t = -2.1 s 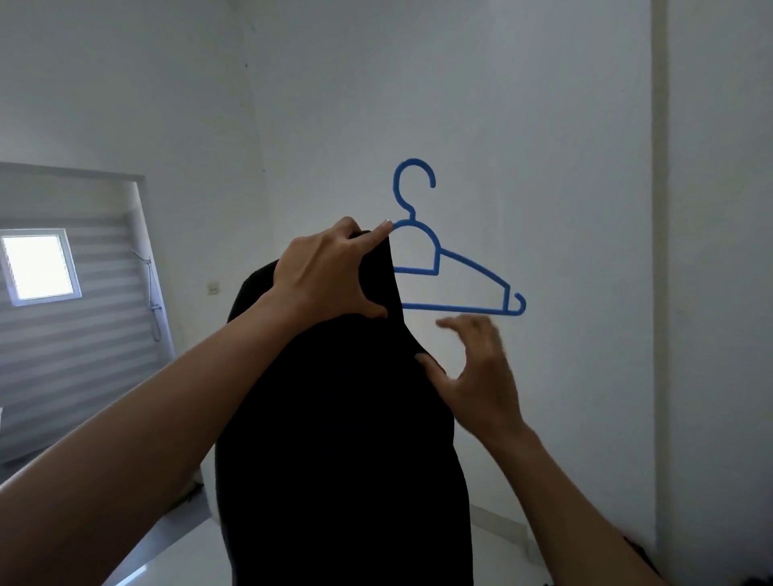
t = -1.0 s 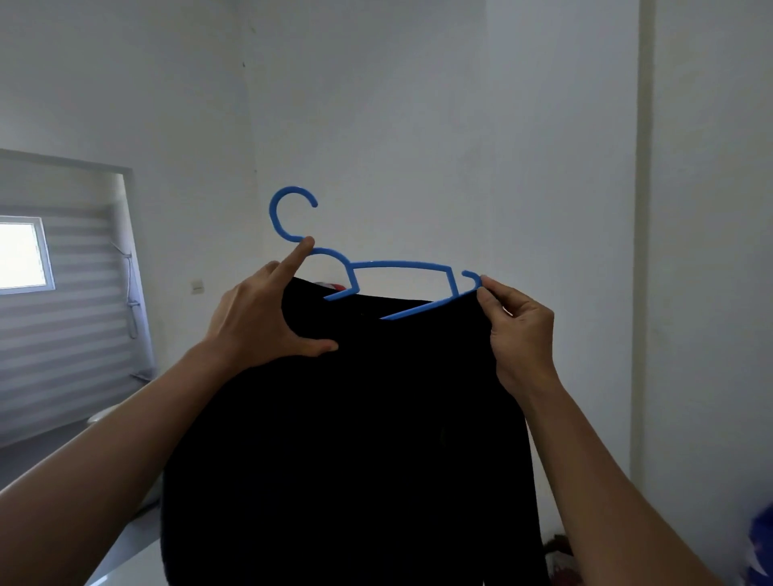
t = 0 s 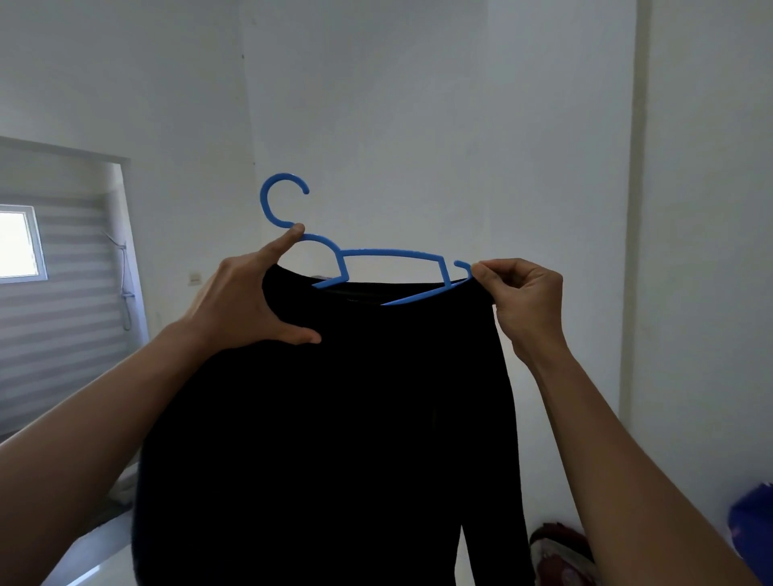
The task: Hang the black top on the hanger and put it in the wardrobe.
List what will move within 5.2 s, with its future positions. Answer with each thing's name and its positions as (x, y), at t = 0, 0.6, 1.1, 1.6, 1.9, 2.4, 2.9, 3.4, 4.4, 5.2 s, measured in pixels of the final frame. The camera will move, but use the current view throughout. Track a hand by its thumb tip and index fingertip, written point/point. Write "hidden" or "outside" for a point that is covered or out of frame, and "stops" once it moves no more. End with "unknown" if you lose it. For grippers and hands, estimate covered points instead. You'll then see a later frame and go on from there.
black long-sleeved top: (329, 435) (321, 446) (352, 455) (398, 447) (365, 498) outside hidden hidden hidden hidden
blue plastic hanger: (316, 263) (333, 285) (362, 289) (393, 247) (328, 247) hidden hidden hidden hidden hidden
left hand: (318, 331)/(299, 224) (325, 359)/(326, 251) (348, 357)/(344, 232) (330, 332)/(289, 205) (300, 361)/(276, 204) (251, 498)/(260, 155) unknown
right hand: (474, 267)/(476, 264) (474, 270)/(477, 269) (410, 294)/(419, 287) (459, 252)/(475, 258) (436, 255)/(459, 263) outside/(725, 189) unknown

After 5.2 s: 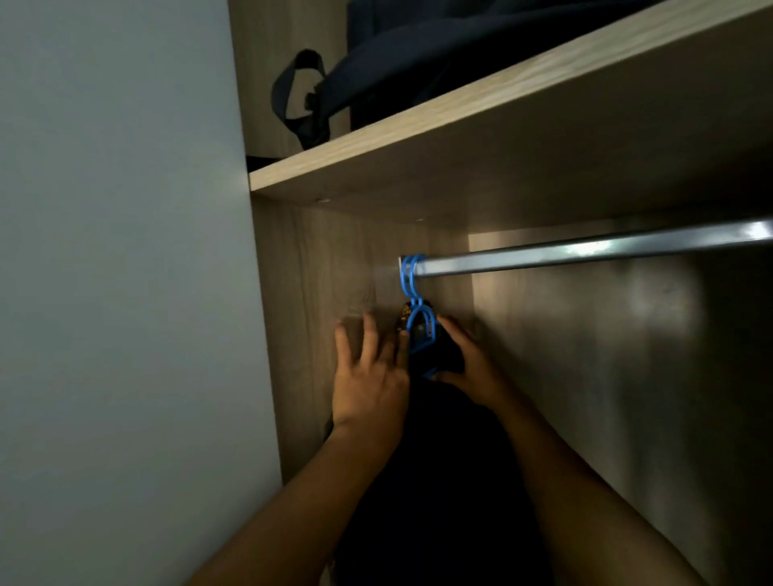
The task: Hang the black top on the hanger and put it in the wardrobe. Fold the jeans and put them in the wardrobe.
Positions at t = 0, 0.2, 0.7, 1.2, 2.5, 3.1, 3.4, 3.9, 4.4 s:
black long-sleeved top: (441, 471) (430, 485) (451, 568) (451, 568) hidden hidden hidden hidden hidden
blue plastic hanger: (422, 324) (424, 327) (441, 343) (441, 343) hidden hidden hidden hidden hidden
white wardrobe door: (127, 290) (127, 290) (127, 290) (127, 290) (563, 578) hidden hidden hidden hidden
left hand: (406, 370)/(404, 315) (408, 385)/(405, 323) (376, 460)/(367, 337) unknown
right hand: (426, 375)/(432, 317) (433, 379)/(445, 313) (396, 414)/(427, 329) unknown

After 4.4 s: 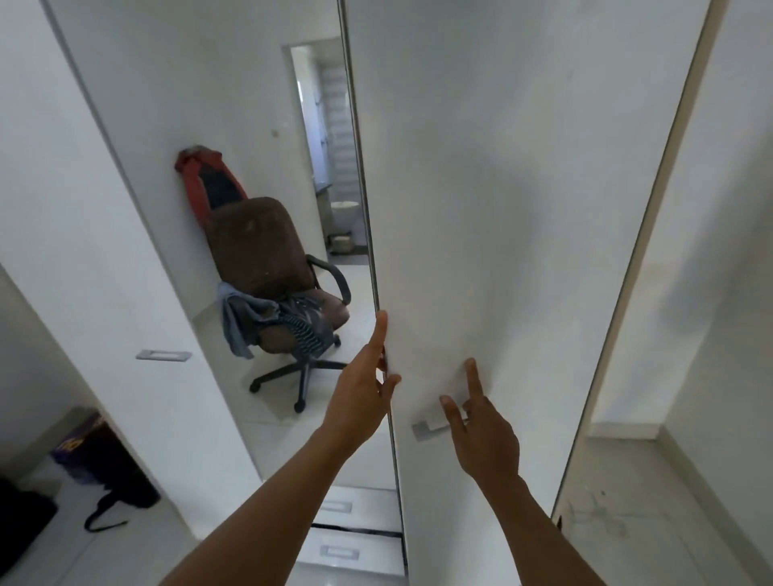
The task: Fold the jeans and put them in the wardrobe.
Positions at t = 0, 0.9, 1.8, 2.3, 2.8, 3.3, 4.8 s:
white wardrobe door: (501, 278) outside outside hidden hidden hidden hidden
light blue jeans: (242, 317) (242, 317) (242, 317) (242, 317) (242, 317) (242, 317) outside
left hand: (406, 374)/(376, 311) outside outside/(670, 518) outside outside outside outside
right hand: (446, 397)/(474, 358) outside outside outside outside outside outside

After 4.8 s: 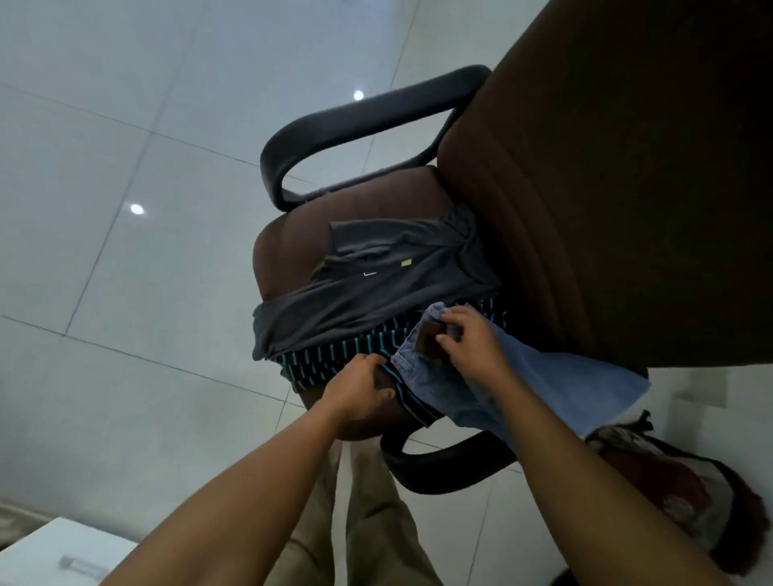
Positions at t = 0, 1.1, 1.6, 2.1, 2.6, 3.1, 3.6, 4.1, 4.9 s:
light blue jeans: (513, 381) (502, 358) (657, 361) outside hidden hidden hidden hidden hidden
left hand: (394, 390)/(383, 360) (432, 360)/(433, 344) (546, 286)/(574, 243) unknown
right hand: (441, 339)/(442, 319) (557, 315)/(558, 274) outside unknown

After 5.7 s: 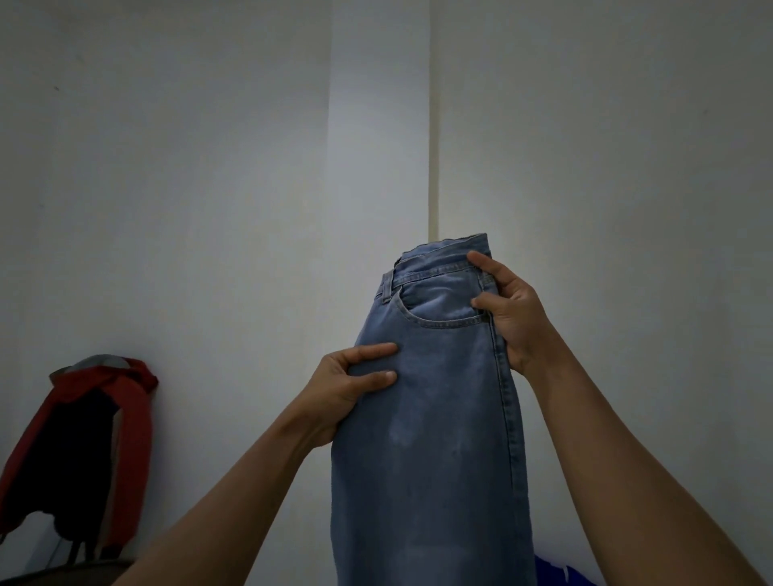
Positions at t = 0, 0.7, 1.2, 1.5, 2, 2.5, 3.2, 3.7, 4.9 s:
light blue jeans: (432, 423) (420, 417) (420, 476) (421, 477) (388, 490) (404, 495) (387, 521) (390, 554) (397, 399)
left hand: (396, 376)/(399, 350) (399, 336)/(390, 300) (390, 408)/(375, 337) (401, 449)/(354, 372) (353, 398)/(319, 350) (368, 429)/(324, 372) (344, 424)/(336, 391) (348, 436)/(344, 406) (368, 282)/(368, 238)
right hand: (470, 299)/(464, 257) (455, 444)/(446, 418) (449, 414)/(446, 385) (442, 394)/(441, 369) (457, 419)/(456, 389) (449, 420)/(453, 382) (429, 432)/(429, 404) (427, 422)/(428, 395) (442, 383)/(461, 374)

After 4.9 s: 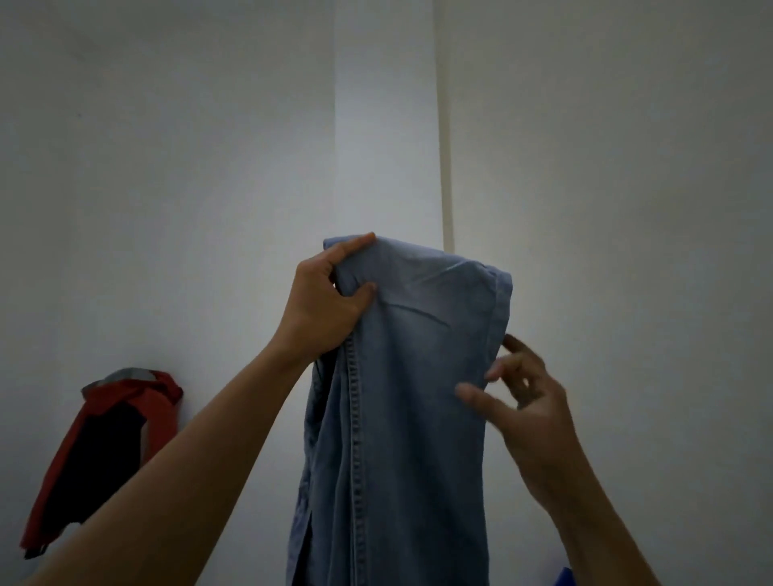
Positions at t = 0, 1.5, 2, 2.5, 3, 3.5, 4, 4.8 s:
light blue jeans: (408, 411) (407, 483) (430, 546) outside outside outside hidden hidden
left hand: (371, 282)/(369, 234) (391, 327)/(348, 264) (388, 520)/(356, 447) outside/(351, 493) outside/(345, 572) outside unknown
right hand: (456, 393)/(480, 380) (435, 469)/(430, 428) (454, 457)/(449, 422) outside/(484, 494) outside outside unknown

